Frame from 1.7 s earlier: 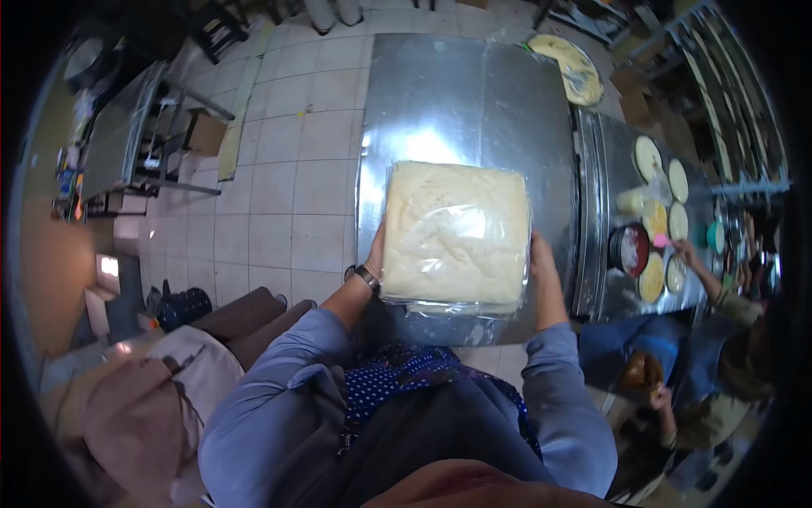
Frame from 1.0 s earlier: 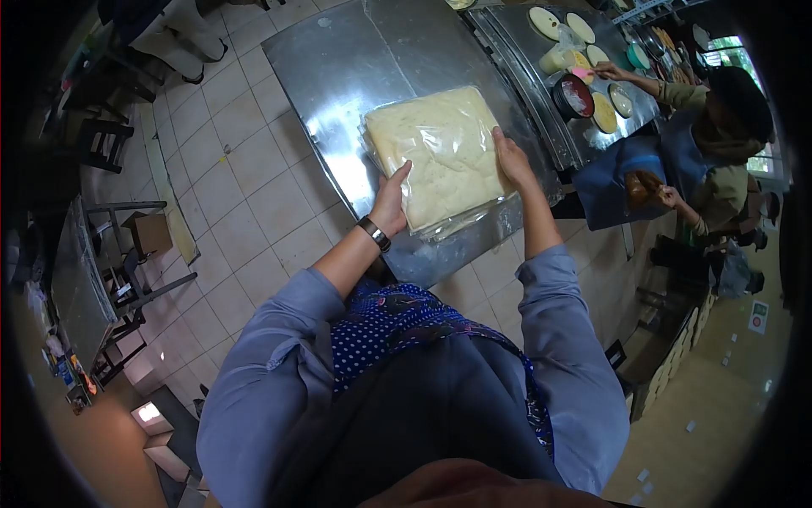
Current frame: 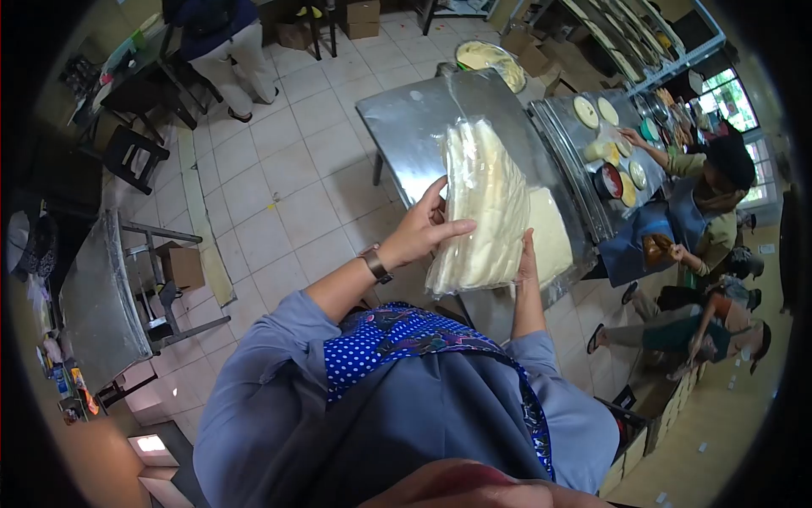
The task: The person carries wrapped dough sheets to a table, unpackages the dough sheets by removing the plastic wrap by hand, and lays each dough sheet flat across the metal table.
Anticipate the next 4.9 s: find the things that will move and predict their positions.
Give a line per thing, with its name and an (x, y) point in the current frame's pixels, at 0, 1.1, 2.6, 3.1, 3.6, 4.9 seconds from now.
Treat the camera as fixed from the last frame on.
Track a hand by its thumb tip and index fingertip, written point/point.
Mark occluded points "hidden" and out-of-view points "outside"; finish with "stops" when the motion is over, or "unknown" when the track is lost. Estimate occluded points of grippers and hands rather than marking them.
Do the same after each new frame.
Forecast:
stack of wrapped dough sheets: (477, 210) (135, 214) hidden hidden hidden (94, 291)
pale dimpled dough sheet: hidden hidden (527, 232) (527, 232) (529, 228) (234, 247)
pale square dough sheet: (500, 210) (125, 210) hidden hidden hidden hidden
clear plastic wrap: hidden hidden (527, 232) (527, 232) (529, 228) (235, 254)
left hand: (470, 223)/(449, 177) (114, 237)/(122, 239) (161, 154)/(167, 134) (237, 169)/(253, 158) (320, 107)/(335, 102) (261, 204)/(274, 224)
right hand: (529, 227)/(500, 220) (133, 174)/(141, 178) (290, 201)/(298, 206) (460, 232)/(489, 221) (497, 227)/(515, 208) (204, 264)/(214, 291)

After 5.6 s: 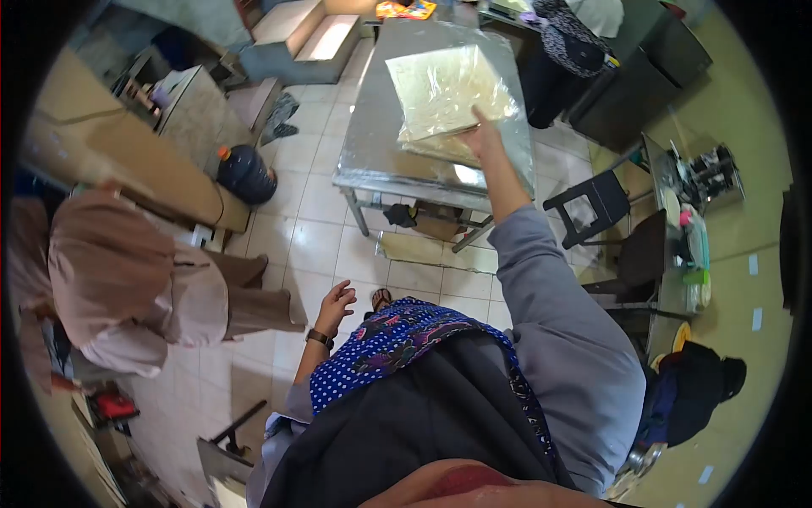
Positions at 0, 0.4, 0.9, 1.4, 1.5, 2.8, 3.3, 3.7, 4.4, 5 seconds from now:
pale dimpled dough sheet: (447, 91) (457, 97) (474, 99) (495, 95) (488, 99) (474, 81) (470, 76) (476, 71) (481, 84) (479, 89)
clear plastic wrap: (452, 91) (457, 97) (474, 99) (495, 95) (488, 99) (476, 81) (469, 75) (476, 70) (481, 84) (479, 89)
left hand: (353, 293)/(349, 282) (397, 195)/(400, 187) (495, 134)/(490, 128) (511, 108)/(511, 104) (495, 89)/(495, 83) (462, 84)/(444, 81) (482, 79)/(472, 74) (486, 119)/(481, 124) (502, 133)/(501, 135) (508, 130)/(507, 132)
right hand: (470, 112)/(463, 111) (491, 283)/(488, 283) (568, 290)/(567, 290) (582, 146)/(578, 145) (562, 115)/(558, 115) (504, 77)/(503, 79) (480, 61)/(476, 62) (484, 52)/(477, 55) (491, 66)/(476, 68) (474, 72)/(467, 72)

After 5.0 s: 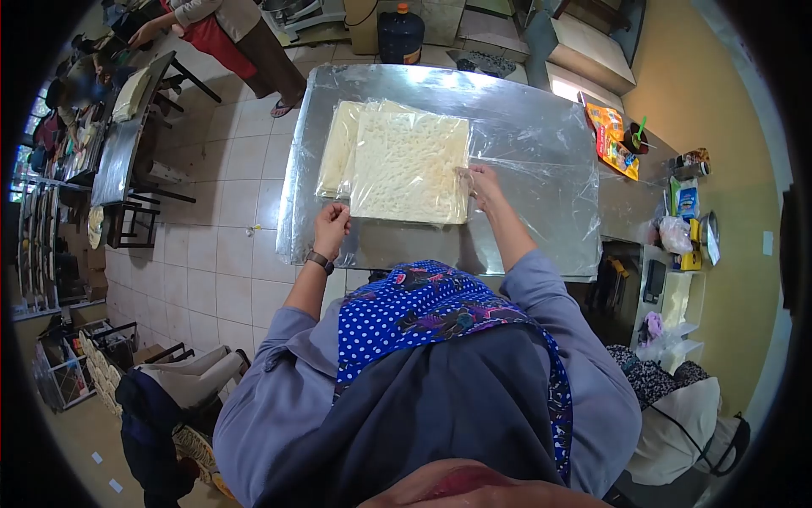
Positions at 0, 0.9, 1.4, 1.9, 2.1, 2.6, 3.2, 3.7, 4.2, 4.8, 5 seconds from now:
pale dimpled dough sheet: (410, 166) (406, 170) (411, 172) (421, 182) (427, 177) (422, 185) (446, 182) (446, 178) (454, 187) (460, 179) (496, 169)
clear plastic wrap: (410, 166) (403, 168) (411, 169) (418, 179) (421, 175) (415, 182) (433, 176) (426, 172) (421, 178) (437, 167) (440, 165)
left hand: (347, 208)/(348, 209) (340, 138)/(343, 139) (354, 110)/(358, 114) (357, 129)/(359, 136) (356, 127)/(358, 134) (362, 170)/(357, 177) (381, 164)/(380, 171) (371, 180)/(372, 192) (361, 212)/(360, 223) (417, 173)/(398, 147) (419, 174)/(397, 149)
right hand: (455, 168)/(465, 166) (454, 164)/(452, 153) (451, 163)/(454, 147) (461, 164)/(461, 150) (469, 165)/(468, 150) (462, 181)/(459, 179) (480, 188)/(481, 173) (486, 183)/(484, 172) (493, 212)/(486, 201) (498, 180)/(491, 178) (534, 171)/(528, 170)

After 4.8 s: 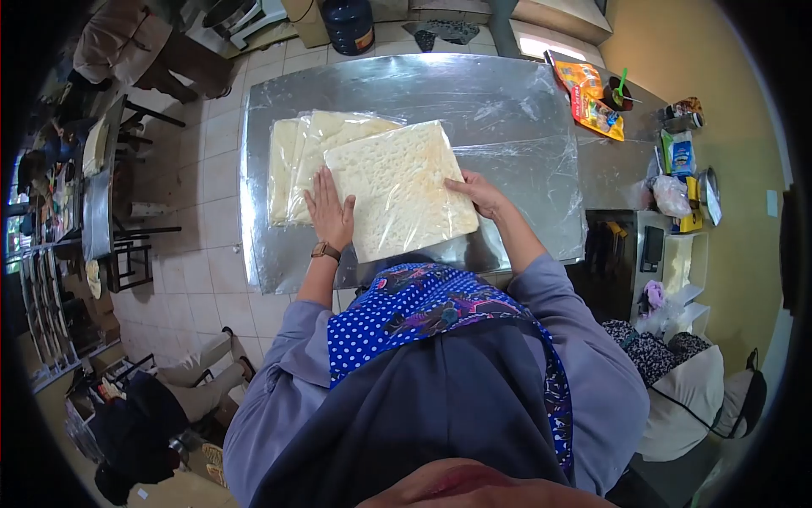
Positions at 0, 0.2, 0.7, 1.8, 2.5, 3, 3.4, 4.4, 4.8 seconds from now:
pale dimpled dough sheet: (401, 190) (438, 174) (568, 73) (523, 105) stops
pale square dough sheet: (345, 130) (345, 130) (345, 130) (349, 170) (338, 148) (343, 166) (342, 169) stops
clear plastic wrap: (368, 188) (373, 182) (388, 178) (454, 197) (428, 212) stops
clear plastic wrap: hidden hidden hidden (348, 170) (335, 150) (343, 166) stops
left hand: (353, 193)/(328, 169) (356, 193)/(329, 169) (359, 193)/(333, 170) (357, 227)/(368, 195) (269, 146)/(288, 136) (301, 168)/(296, 153) (338, 159)/(325, 134) (394, 187)/(383, 163) (378, 173)/(376, 169)
right hand: (445, 183)/(441, 178) (486, 167)/(481, 163) (572, 86)/(576, 80) (449, 218)/(457, 184) (420, 143)/(414, 134) (405, 112)/(410, 95) (384, 108)/(383, 105) (408, 159)/(406, 166) (434, 171)/(433, 157)

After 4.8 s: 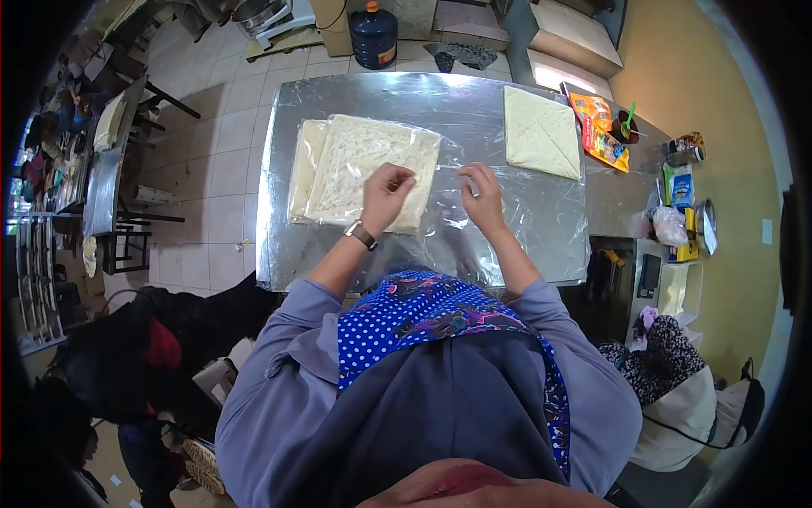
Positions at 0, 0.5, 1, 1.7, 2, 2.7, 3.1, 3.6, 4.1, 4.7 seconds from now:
pale square dough sheet: (374, 174) (369, 178) (359, 179) (380, 190) (397, 186) (401, 185) (407, 202) (400, 194) (433, 189) (541, 90)
clear plastic wrap: (378, 174) (368, 178) (355, 180) (372, 188) (374, 180) (380, 179) (373, 185) (376, 185) (382, 177) (395, 185)
left hand: (411, 180)/(409, 176) (298, 214)/(293, 208) (291, 209)/(294, 211) (327, 155)/(327, 159) (319, 157)/(318, 163) (314, 184)/(314, 199) (322, 220)/(326, 231) (340, 170)/(336, 149) (356, 154)/(342, 135) (359, 172)/(345, 147)
right hand: (461, 184)/(462, 171) (416, 188)/(418, 191) (400, 187)/(402, 182) (425, 169)/(421, 176) (444, 170)/(439, 168) (445, 178)/(445, 165) (449, 217)/(448, 209) (444, 177)/(440, 178) (476, 166)/(475, 163) (537, 103)/(547, 79)

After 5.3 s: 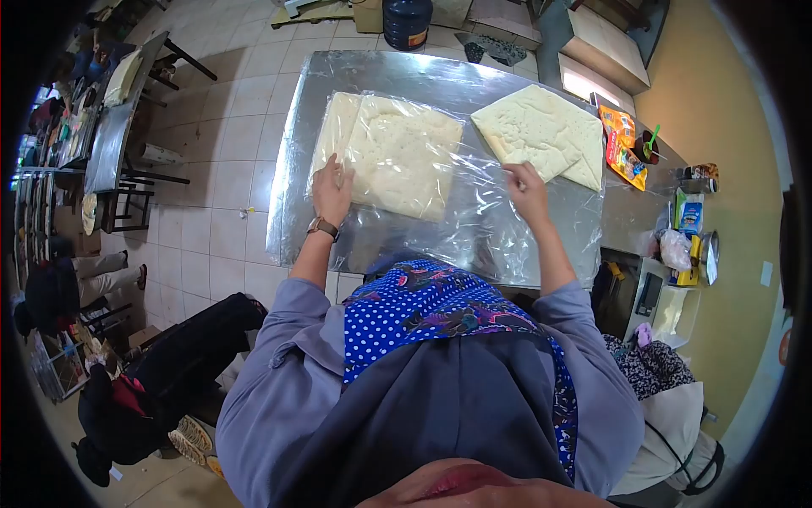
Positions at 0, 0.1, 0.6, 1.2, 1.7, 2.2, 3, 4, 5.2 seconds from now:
browned square dough sheet: (401, 157) (398, 155) (380, 133) (392, 154) (373, 180) (382, 183) hidden (381, 165) (390, 173)
clear plastic wrap: (438, 175) (459, 196) (463, 208) (471, 220) stops
left hand: (350, 170)/(334, 154) (359, 171)/(339, 156) (369, 118)/(357, 104) (428, 247)/(429, 222) (361, 194)/(352, 170) (376, 159)/(368, 131) unknown
right hand: (509, 179)/(504, 169) (525, 188)/(524, 173) (463, 257)/(457, 226) (473, 137)/(456, 144) (453, 176)/(456, 180) (443, 131)/(441, 123) (475, 174)/(470, 165) (457, 169)/(456, 161) (429, 168)/(429, 166)

